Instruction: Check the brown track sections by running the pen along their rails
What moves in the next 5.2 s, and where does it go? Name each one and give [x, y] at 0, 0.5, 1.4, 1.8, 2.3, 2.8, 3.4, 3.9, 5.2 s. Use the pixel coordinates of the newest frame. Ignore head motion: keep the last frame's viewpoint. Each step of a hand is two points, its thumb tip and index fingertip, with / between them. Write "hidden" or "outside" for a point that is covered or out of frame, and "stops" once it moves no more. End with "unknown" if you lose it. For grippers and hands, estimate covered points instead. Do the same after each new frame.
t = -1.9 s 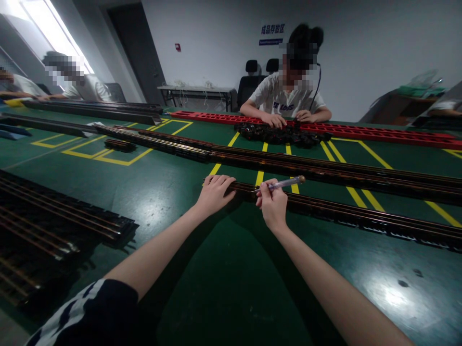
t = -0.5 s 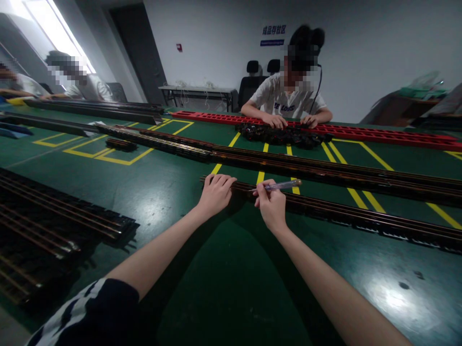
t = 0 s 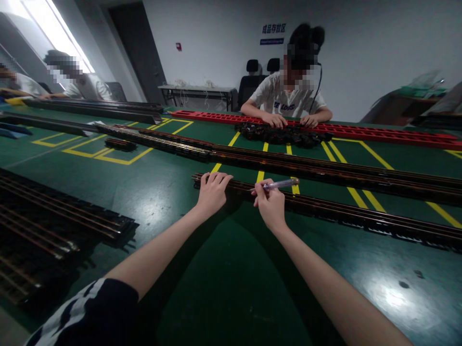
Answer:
left hand: [221, 186]/[234, 178] [220, 186]/[232, 178] [233, 191]/[236, 181] [234, 191]/[236, 181] [233, 190]/[236, 181] [233, 190]/[236, 181] [233, 189]/[236, 181] [233, 189]/[236, 181] [221, 185]/[232, 179]

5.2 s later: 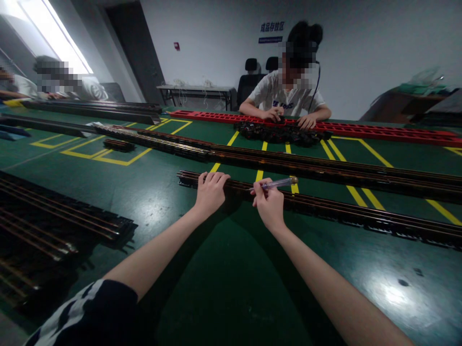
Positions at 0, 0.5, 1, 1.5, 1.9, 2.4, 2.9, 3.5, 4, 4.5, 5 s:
purple pen: [276, 185] [280, 184] [278, 184] [278, 185] [279, 184] [282, 184] [283, 184] [284, 184] [288, 188] [295, 190] [298, 194]
left hand: [220, 185]/[230, 179] [220, 186]/[229, 179] [224, 188]/[231, 180] [225, 189]/[232, 180] [225, 189]/[232, 180] [225, 188]/[232, 180] [225, 188]/[231, 180] [233, 190]/[237, 180] stops
right hand: [253, 182]/[254, 189] [257, 181]/[257, 189] [256, 182]/[256, 190] [256, 182]/[256, 190] [256, 181]/[256, 190] [261, 180]/[260, 190] [262, 181]/[261, 190] [262, 181]/[261, 190] [263, 185]/[264, 192] [269, 187]/[272, 194] [272, 191]/[273, 197]

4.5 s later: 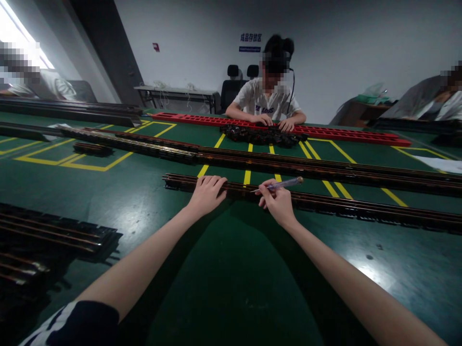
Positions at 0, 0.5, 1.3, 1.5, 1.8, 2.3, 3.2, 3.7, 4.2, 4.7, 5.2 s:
purple pen: [280, 185] [283, 189] [288, 188] [288, 188] [288, 188] [289, 188] [286, 189] [290, 187] [289, 187] [286, 189] [290, 187]
left hand: [224, 189]/[227, 181] [224, 190]/[226, 181] [224, 190]/[226, 181] [223, 190]/[227, 181] [224, 190]/[226, 181] [224, 190]/[226, 181] [223, 190]/[226, 181] [223, 190]/[225, 181] [220, 189]/[225, 181] [210, 186]/[221, 179] [222, 193]/[228, 178]
right hand: [257, 184]/[260, 191] [260, 188]/[261, 194] [265, 185]/[266, 194] stops

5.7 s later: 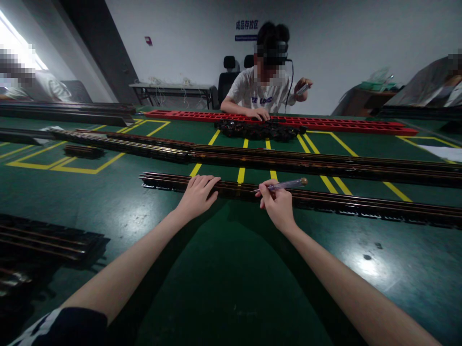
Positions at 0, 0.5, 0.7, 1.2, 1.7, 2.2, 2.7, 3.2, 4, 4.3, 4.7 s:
purple pen: [283, 185] [283, 186] [287, 185] [286, 184] [287, 186] [294, 186] [300, 190] [303, 190] [306, 191] [307, 189] [311, 187]
long brown track section: [292, 199] [292, 199] [292, 199] [293, 200] [300, 200] stops
left hand: [216, 191]/[221, 179] [216, 191]/[220, 179] [216, 191]/[219, 179] [217, 191]/[219, 179] [232, 194]/[235, 181] [246, 196]/[250, 182] [255, 194]/[250, 184] stops
right hand: [259, 183]/[260, 193] [259, 183]/[259, 194] [263, 183]/[263, 192] [262, 184]/[263, 193] [263, 184]/[263, 194] [271, 185]/[270, 193] [276, 190]/[276, 197] [279, 188]/[279, 198] [282, 188]/[282, 197] [282, 187]/[279, 193] [287, 185]/[284, 193]

